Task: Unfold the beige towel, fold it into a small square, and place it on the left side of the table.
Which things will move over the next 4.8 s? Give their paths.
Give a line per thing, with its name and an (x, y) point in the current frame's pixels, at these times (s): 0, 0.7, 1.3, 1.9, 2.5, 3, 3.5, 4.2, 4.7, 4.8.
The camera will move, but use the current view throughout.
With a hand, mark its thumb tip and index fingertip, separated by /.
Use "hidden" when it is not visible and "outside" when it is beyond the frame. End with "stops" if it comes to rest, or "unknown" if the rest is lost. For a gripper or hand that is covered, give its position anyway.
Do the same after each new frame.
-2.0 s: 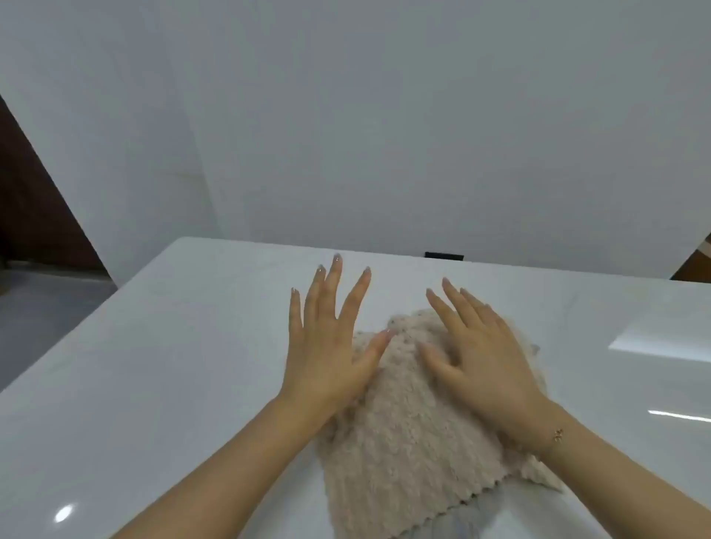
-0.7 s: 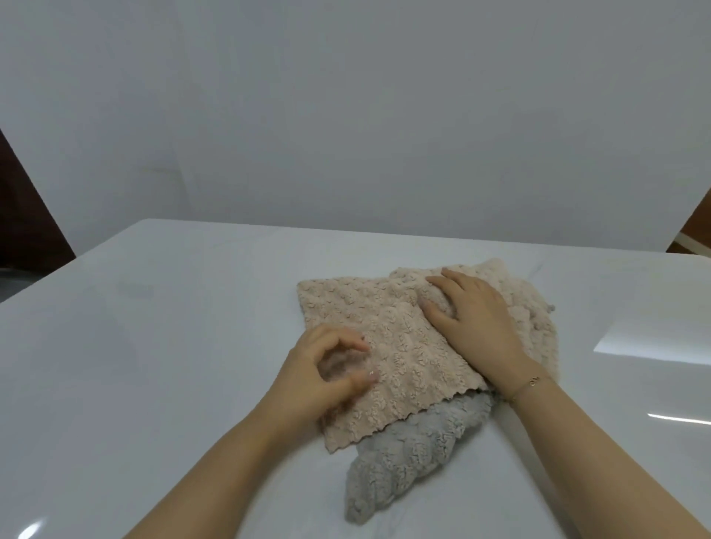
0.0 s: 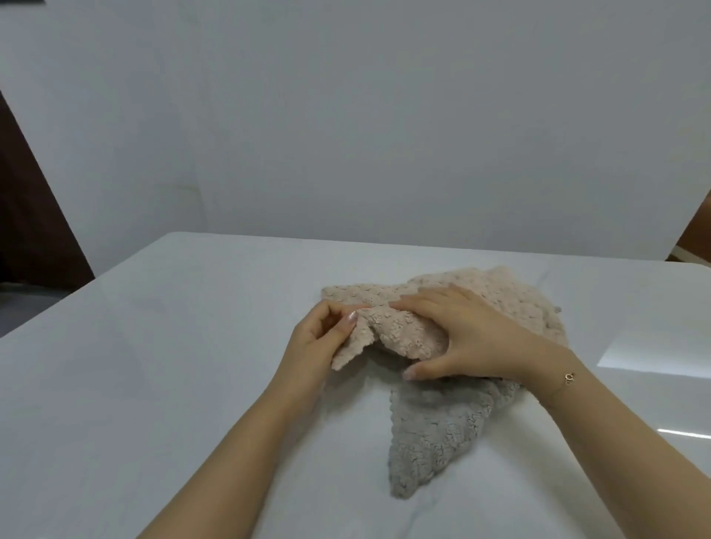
beige textured towel: (389, 325) (226, 357) (236, 416) (243, 401) (218, 404) (209, 417) (209, 419) (217, 434) (227, 421) (228, 419)
left hand: (355, 317)/(356, 325) (142, 331)/(140, 348) (176, 355)/(192, 346) (156, 368)/(176, 342) (151, 515)/(184, 444) (139, 457)/(151, 443) (85, 467)/(100, 459) (114, 402)/(106, 415) (127, 383)/(112, 399) (127, 380)/(111, 394)
right hand: (401, 370)/(387, 300) (267, 342)/(269, 346) (296, 354)/(290, 349) (283, 370)/(287, 329) (262, 492)/(269, 451) (286, 449)/(291, 458) (284, 471)/(291, 483) (284, 376)/(321, 383) (293, 357)/(306, 368) (292, 353)/(302, 365)

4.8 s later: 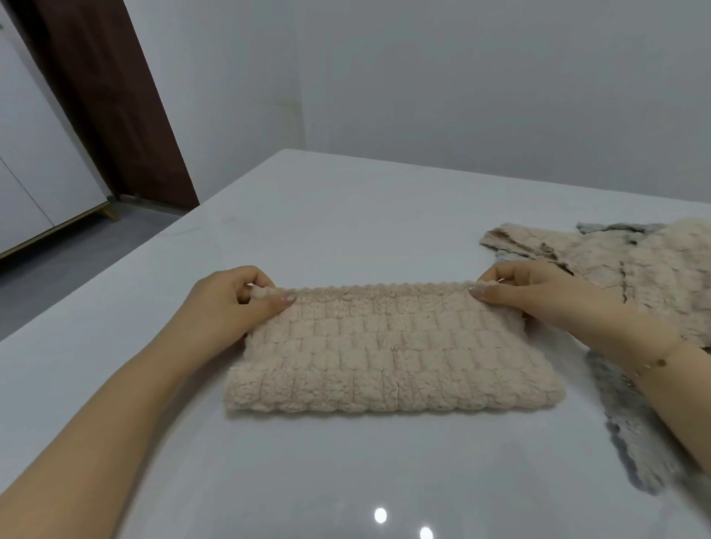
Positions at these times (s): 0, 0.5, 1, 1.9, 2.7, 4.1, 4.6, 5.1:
beige textured towel: (389, 349) (388, 348) (387, 343) (387, 343) (412, 379) (429, 391) (403, 415) (355, 370)
left hand: (294, 290)/(276, 302) (295, 301)/(277, 290) (391, 342)/(380, 288) (365, 323)/(356, 279) (410, 340)/(409, 308) (541, 483)/(534, 466) (343, 390)/(322, 398) (279, 324)/(265, 330)
right hand: (467, 290)/(475, 305) (467, 290)/(483, 280) (413, 354)/(409, 287) (399, 334)/(396, 287) (545, 368)/(540, 391) (593, 441)/(575, 394) (447, 342)/(440, 321) (351, 304)/(377, 320)

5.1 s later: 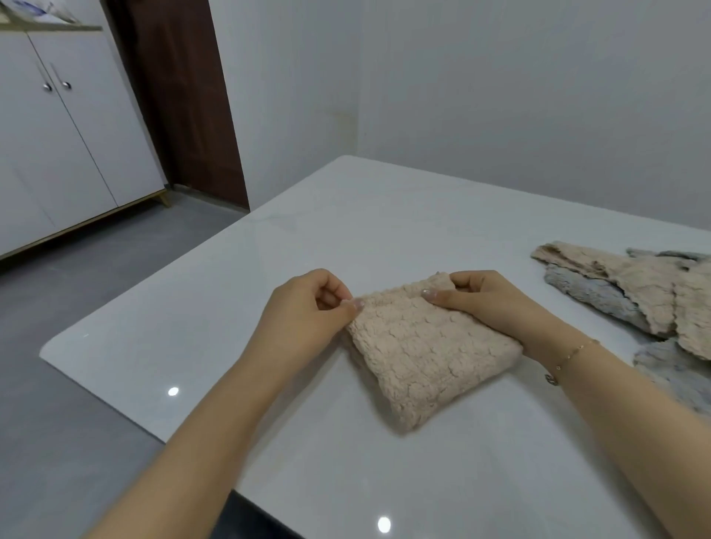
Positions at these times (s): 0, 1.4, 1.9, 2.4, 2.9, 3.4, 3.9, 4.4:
beige textured towel: (424, 347) (427, 349) (427, 349) (427, 349) (427, 349) (421, 349) (396, 282) (345, 218)
left hand: (360, 301)/(349, 305) (472, 348)/(453, 290) (453, 337)/(417, 286) (405, 305)/(391, 258) (387, 326)/(358, 285) (377, 335)/(362, 363) (353, 261)/(339, 251) (322, 198)/(317, 202)
right hand: (421, 292)/(439, 311) (495, 344)/(489, 312) (490, 360)/(459, 317) (477, 318)/(446, 270) (415, 334)/(402, 290) (442, 329)/(479, 335) (429, 275)/(448, 249) (372, 222)/(388, 206)

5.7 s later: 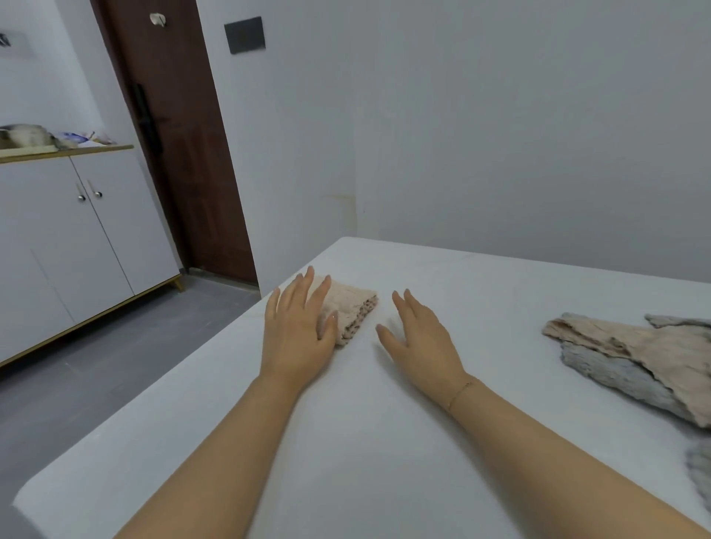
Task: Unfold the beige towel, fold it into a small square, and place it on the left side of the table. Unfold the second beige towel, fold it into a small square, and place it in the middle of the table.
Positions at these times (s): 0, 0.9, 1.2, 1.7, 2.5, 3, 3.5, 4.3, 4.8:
beige textured towel: outside outside outside outside outside (638, 378) (578, 439) (500, 389) (544, 421)
pile of grey and beige towels: (650, 369) (650, 369) (650, 369) (650, 369) (650, 369) (650, 369) (650, 369) outside outside
left hand: (333, 313)/(327, 279) outside outside outside (623, 304)/(648, 334) (518, 272)/(533, 298) (607, 402)/(597, 367) (545, 406)/(520, 382) (535, 378)/(542, 361)
right hand: (380, 325)/(395, 291) outside outside outside outside outside outside/(698, 330) outside/(701, 383) outside

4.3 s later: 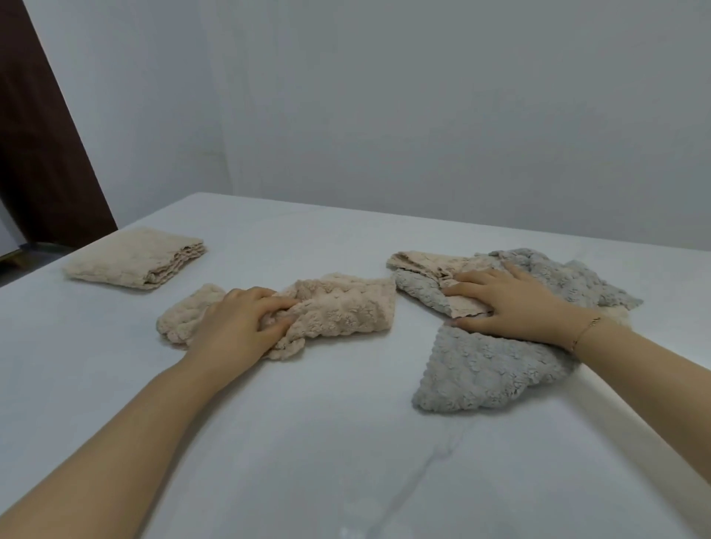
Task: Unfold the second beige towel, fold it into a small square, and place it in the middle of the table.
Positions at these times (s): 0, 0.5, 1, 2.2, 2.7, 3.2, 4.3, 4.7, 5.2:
beige textured towel: (300, 313) (327, 334) (312, 336) (316, 190) (298, 313) (294, 346) (304, 323) (305, 320) (295, 319)
pile of grey and beige towels: (513, 322) (533, 317) (526, 313) stops
left hand: (302, 314)/(302, 302) (293, 291)/(305, 278) (243, 304)/(232, 314) (196, 137)/(192, 142) (192, 328)/(175, 332) (209, 311)/(200, 313) (224, 291)/(215, 270) (223, 291)/(215, 277) (290, 309)/(287, 283)
right hand: (449, 321)/(437, 289) (450, 289)/(444, 271) (365, 320)/(382, 309) (430, 151)/(433, 149) (398, 318)/(400, 311) (401, 320)/(397, 316) (381, 297)/(378, 274) (382, 290)/(383, 271) (301, 314)/(305, 281)

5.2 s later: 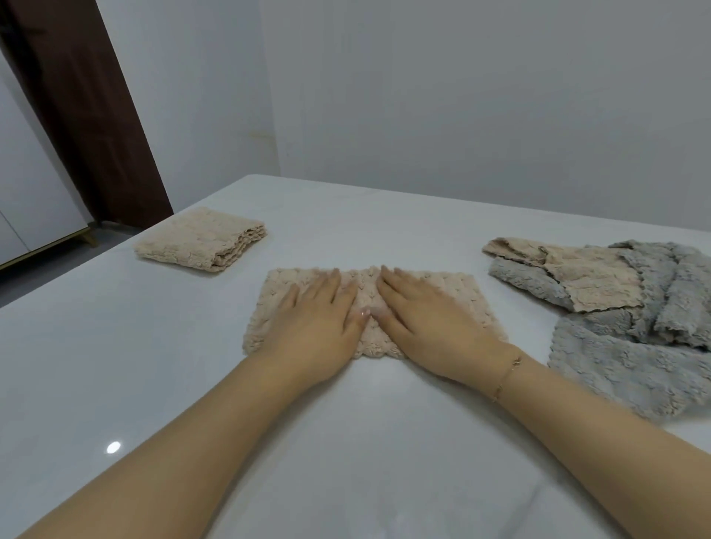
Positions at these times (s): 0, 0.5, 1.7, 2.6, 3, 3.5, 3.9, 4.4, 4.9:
beige textured towel: (371, 311) (371, 311) (371, 311) (397, 323) (389, 319) (395, 324) (420, 340) (418, 351) (424, 349)
left hand: (364, 299)/(356, 271) (318, 298)/(317, 266) (470, 389)/(476, 360) (423, 328)/(447, 292) (432, 325)/(425, 323) (447, 333)/(442, 330) (473, 353)/(461, 364) (437, 341)/(419, 350) (429, 317)/(412, 324)
right hand: (375, 305)/(375, 270) (413, 310)/(424, 272) (526, 280)/(467, 309) (506, 339)/(499, 307) (505, 330)/(509, 294) (517, 323)/(524, 320) (545, 320)/(546, 316) (531, 358)/(511, 325) (531, 341)/(518, 323)

